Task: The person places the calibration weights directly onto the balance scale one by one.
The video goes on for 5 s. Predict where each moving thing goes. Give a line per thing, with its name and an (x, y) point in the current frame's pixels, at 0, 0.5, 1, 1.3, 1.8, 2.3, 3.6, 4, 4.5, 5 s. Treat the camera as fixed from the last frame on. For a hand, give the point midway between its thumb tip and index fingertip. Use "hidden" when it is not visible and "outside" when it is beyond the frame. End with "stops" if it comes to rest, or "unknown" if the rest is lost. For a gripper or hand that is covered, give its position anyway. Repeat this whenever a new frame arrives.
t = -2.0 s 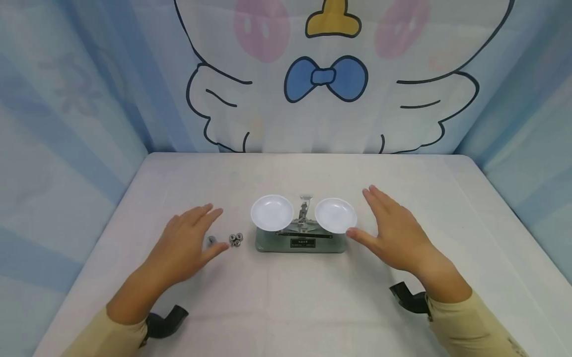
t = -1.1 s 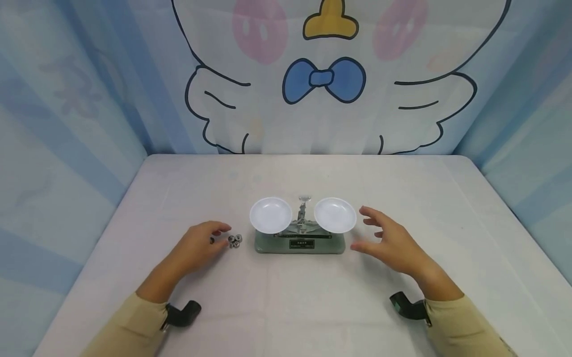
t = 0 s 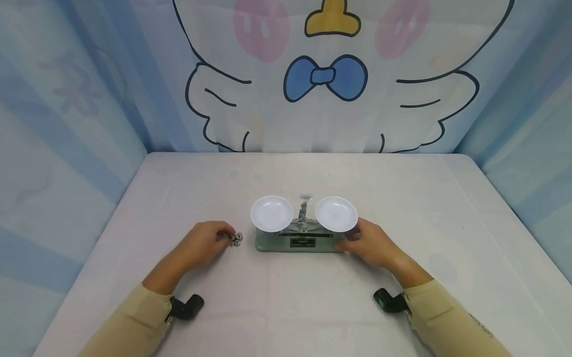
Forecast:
medium steel calibration weight: (232, 237) (233, 236) (231, 233) (230, 225) (235, 207) (248, 201) (280, 206) (283, 206) (283, 208) (282, 212)
left hand: (234, 238) (235, 237) (234, 233) (232, 224) (238, 208) (250, 202) (282, 207) stops

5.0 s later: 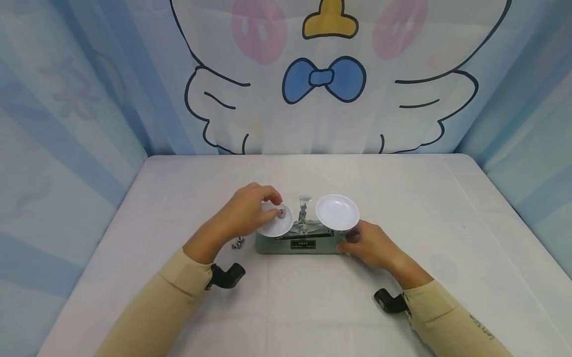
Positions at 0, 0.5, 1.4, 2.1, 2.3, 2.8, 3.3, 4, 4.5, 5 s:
medium steel calibration weight: (240, 240) (240, 240) (240, 240) (240, 240) (240, 240) (240, 240) (239, 237) (238, 236) (238, 234) (239, 223)
left hand: (282, 209) (264, 208) (242, 225) (244, 233) (244, 233) (243, 234) (242, 236) (241, 235) (242, 234) (243, 222)

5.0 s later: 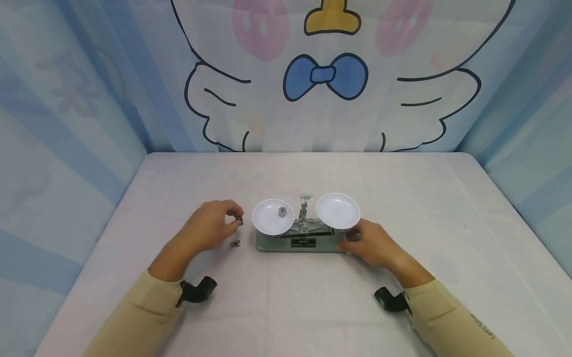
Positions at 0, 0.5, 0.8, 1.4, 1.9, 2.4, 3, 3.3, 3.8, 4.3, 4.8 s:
medium steel calibration weight: (240, 221) (248, 209) (259, 208) (271, 206) (276, 206) stops
left hand: (243, 220) (252, 209) (262, 207) (275, 205) (279, 205) (281, 206) (268, 204) (250, 205) (236, 224) (233, 238) (236, 240)

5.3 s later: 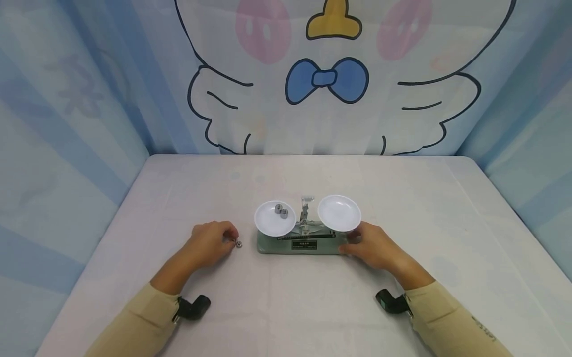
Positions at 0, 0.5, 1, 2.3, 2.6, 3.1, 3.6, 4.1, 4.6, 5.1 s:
tiny steel calibration weight: (235, 242) (240, 226) (265, 220) (286, 221) stops
left hand: (238, 240) (243, 225) (267, 221) (287, 222) (287, 222) (284, 220) (259, 222) (243, 236) (241, 243) (242, 244)

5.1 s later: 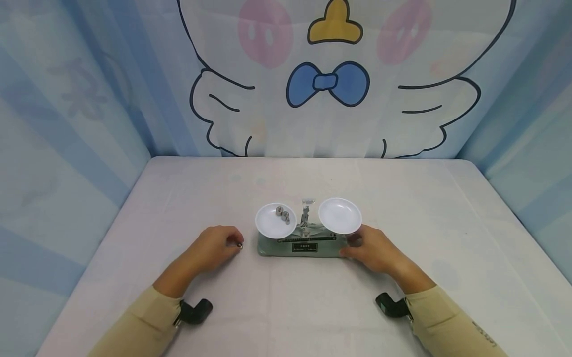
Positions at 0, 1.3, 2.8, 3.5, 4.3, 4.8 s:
small steel calibration weight: (240, 245) (242, 226) (279, 218) stops
left hand: (243, 246) (245, 227) (281, 218) (278, 217) (244, 216) (224, 235)

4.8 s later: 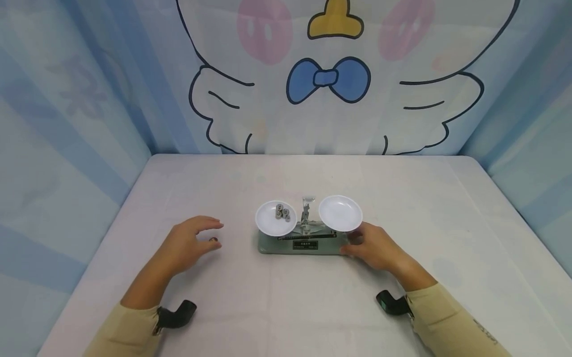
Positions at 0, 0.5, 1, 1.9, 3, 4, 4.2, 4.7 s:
large steel calibration weight: (214, 241) (214, 241) (214, 241) (236, 220) (330, 203) (343, 209) stops
left hand: (224, 233) (219, 242) (219, 242) (243, 220) (335, 204) (348, 208) stops

